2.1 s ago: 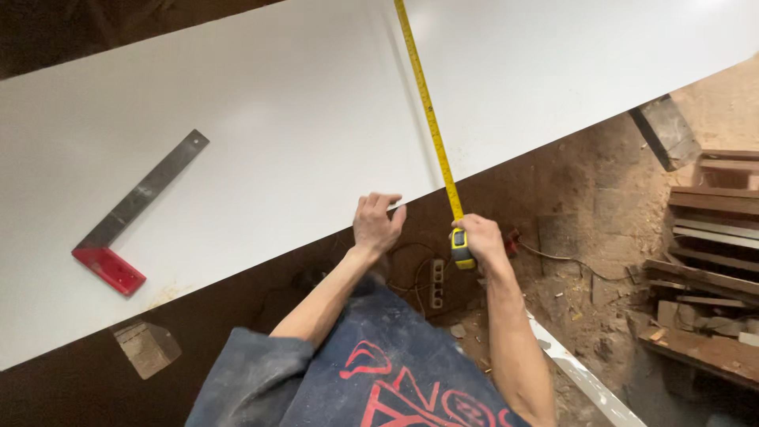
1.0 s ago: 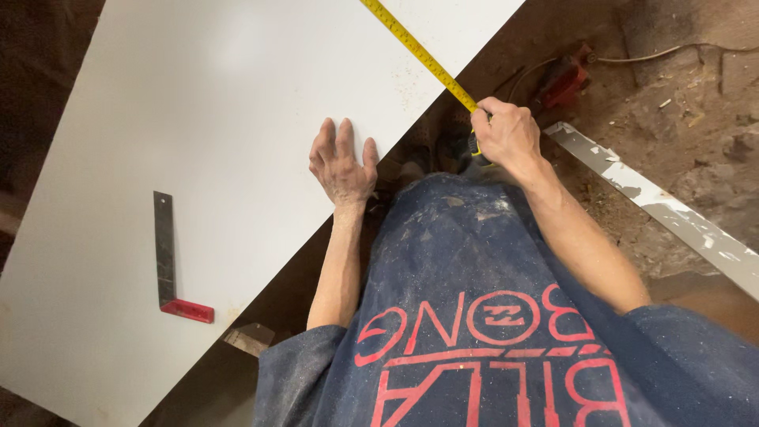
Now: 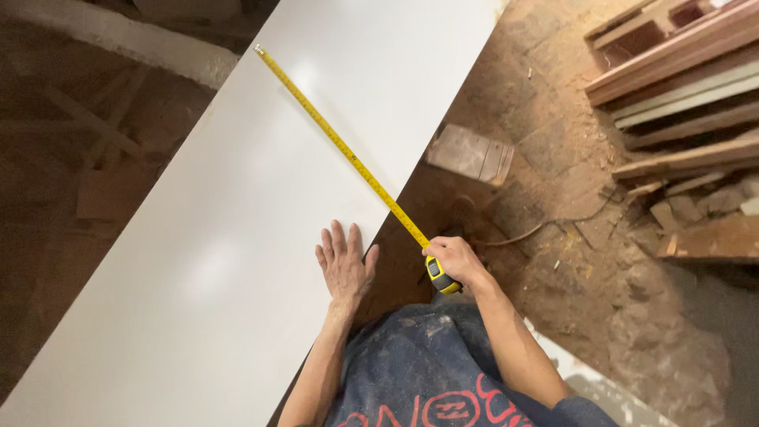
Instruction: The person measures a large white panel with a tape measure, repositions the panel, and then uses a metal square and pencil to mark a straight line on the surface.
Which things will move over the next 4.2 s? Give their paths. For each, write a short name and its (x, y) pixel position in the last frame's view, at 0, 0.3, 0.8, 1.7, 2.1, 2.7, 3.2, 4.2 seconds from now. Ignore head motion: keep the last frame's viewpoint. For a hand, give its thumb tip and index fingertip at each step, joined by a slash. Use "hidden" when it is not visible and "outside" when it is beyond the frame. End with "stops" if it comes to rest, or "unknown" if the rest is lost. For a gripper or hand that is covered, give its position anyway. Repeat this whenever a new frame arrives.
yellow and black tape measure: (441, 273) (523, 132) (534, 53) (551, 33) (554, 27) (555, 27) (556, 17) (565, 8)
left hand: (376, 248)/(352, 225) (446, 129)/(418, 110) (475, 82)/(454, 60) (472, 86)/(452, 60) (473, 85)/(452, 60) (473, 84)/(453, 60) (482, 67)/(458, 43) (491, 50)/(471, 27)
right hand: (429, 248)/(427, 255) (508, 112)/(504, 122) (520, 36)/(516, 45) (543, 4)/(538, 12) outside/(543, 7) outside/(543, 5) outside outside

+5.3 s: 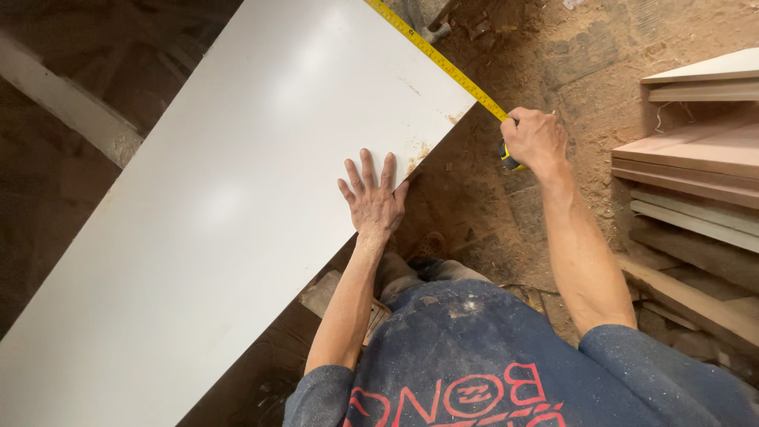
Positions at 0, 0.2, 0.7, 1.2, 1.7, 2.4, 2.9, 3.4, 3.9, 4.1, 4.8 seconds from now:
yellow and black tape measure: (510, 157) (511, 155) (513, 156) (512, 156) (499, 168) (489, 184) (505, 161) (497, 164) (491, 173) (450, 215) (310, 330)
left hand: (406, 186)/(390, 155) (407, 187)/(390, 156) (408, 186)/(391, 155) (408, 186)/(392, 155) (409, 185)/(392, 154) (409, 183)/(393, 153) (408, 183)/(391, 152) (404, 184)/(387, 153) (405, 184)/(389, 152) (404, 180)/(385, 153) (284, 314)/(296, 308)
right hand: (508, 120)/(508, 119) (508, 120)/(508, 118) (510, 120)/(508, 118) (509, 119)/(508, 116) (493, 134)/(493, 134) (474, 158)/(472, 161) (496, 128)/(497, 126) (498, 126)/(498, 127) (487, 136)/(485, 138) (433, 188)/(434, 195) (290, 319)/(297, 297)

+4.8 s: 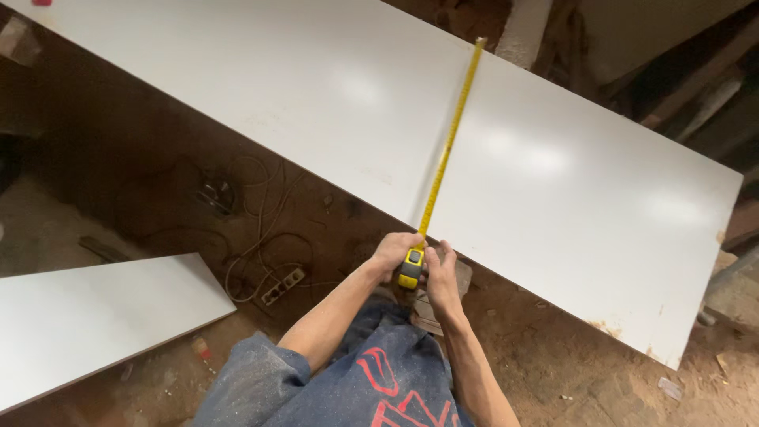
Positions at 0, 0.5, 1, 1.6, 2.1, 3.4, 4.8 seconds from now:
yellow and black tape measure: (412, 267) (321, 223) (305, 206) (295, 204) (295, 205) (163, 216) outside
left hand: (419, 237)/(425, 247) (328, 191)/(333, 206) (306, 172)/(310, 190) (297, 172)/(301, 188) (297, 170)/(303, 187) (131, 196)/(152, 198) outside
right hand: (432, 251)/(436, 245) (372, 227)/(371, 228) (333, 206)/(334, 208) (334, 214)/(336, 215) (346, 206)/(347, 207) (173, 161)/(181, 167) outside

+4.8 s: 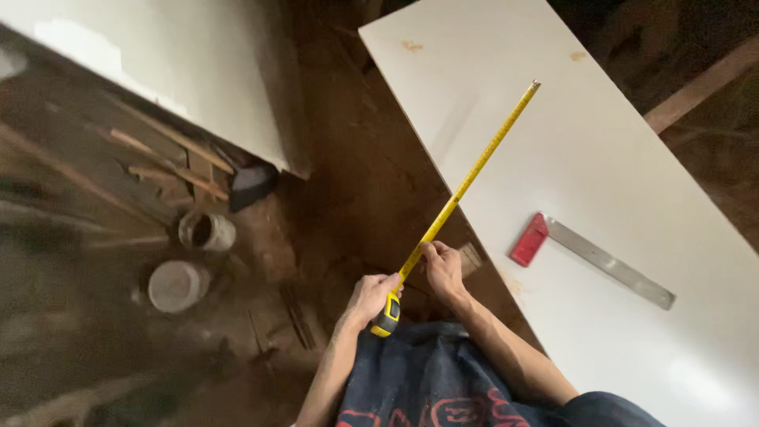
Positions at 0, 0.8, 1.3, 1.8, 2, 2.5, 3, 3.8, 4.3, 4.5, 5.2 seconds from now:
yellow and black tape measure: (387, 314) (338, 162) (364, 101) (353, 90) (352, 88) (349, 82) (350, 82) (391, 108) (502, 152) (521, 151) (530, 152)
metal try square with red handle: (581, 248) (581, 248) (581, 248) (581, 248) (581, 248) (581, 248) (581, 248) (581, 248) (581, 248) (581, 248) (520, 185)
left hand: (399, 271)/(402, 285) (353, 129)/(354, 144) (378, 69)/(376, 86) (366, 60)/(364, 78) (364, 56)/(362, 74) (361, 51)/(360, 69) (363, 50)/(362, 69) (422, 83)/(419, 89) (487, 126)/(482, 124) (498, 137)/(493, 134) (493, 128)/(482, 165)
right hand: (424, 241)/(417, 248) (351, 147)/(351, 154) (398, 75)/(394, 82) (396, 62)/(393, 69) (389, 54)/(387, 62) (391, 62)/(390, 68) (388, 73)/(386, 79) (400, 82)/(414, 97) (492, 132)/(516, 157) (527, 157)/(544, 178) (458, 157)/(477, 177)

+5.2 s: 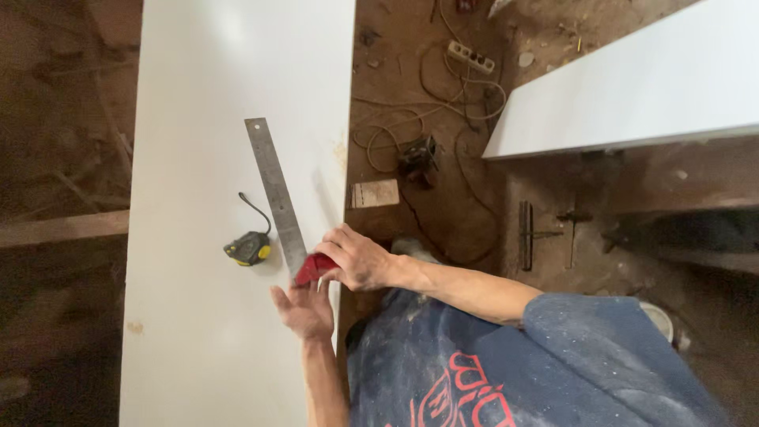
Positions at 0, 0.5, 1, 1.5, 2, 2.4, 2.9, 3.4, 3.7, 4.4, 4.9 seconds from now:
metal try square with red handle: (285, 219) (359, 218) (439, 160) (458, 57) (444, 2) outside outside outside outside outside outside
black pencil: (433, 11) (433, 11) (433, 11) (433, 11) (433, 11) (433, 11) (433, 11) (435, 12) (440, 4) outside outside
left hand: (273, 289)/(303, 261) (377, 278)/(377, 252) (461, 195)/(443, 180) (482, 89)/(461, 87) (462, 11)/(450, 25) outside outside outside outside outside (411, 1)/(392, 16)
right hand: (325, 278)/(320, 248) (449, 370)/(420, 346) outside (573, 41)/(565, 37) outside outside outside (429, 20)/(434, 23) (441, 10)/(441, 15) outside outside

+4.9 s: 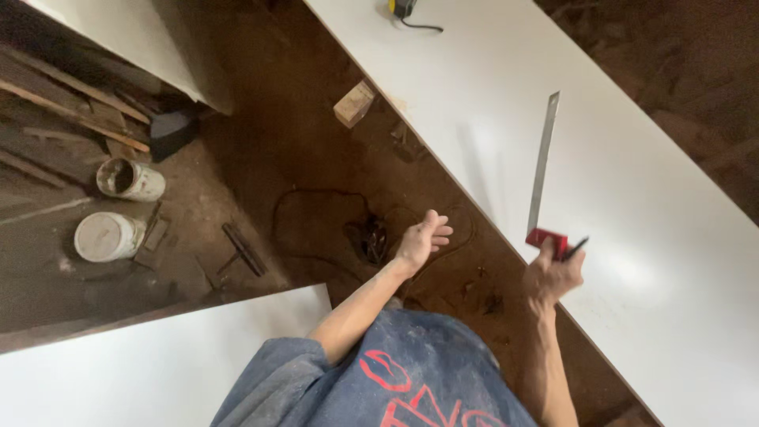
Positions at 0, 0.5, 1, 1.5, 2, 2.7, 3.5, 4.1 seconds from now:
metal try square with red handle: (540, 184) (430, 146) (321, 233) (260, 66) outside outside outside outside
black pencil: (572, 251) (449, 165) (394, 202) (328, 76) outside outside outside outside
left hand: (428, 215)/(442, 220) (344, 286)/(362, 283) (341, 251)/(344, 241) (259, 120)/(258, 115) (188, 89)/(193, 93) (247, 11)/(251, 21) outside outside
right hand: (552, 236)/(553, 245) (457, 169)/(459, 168) (377, 220)/(384, 222) (305, 83)/(312, 87) outside outside outside outside

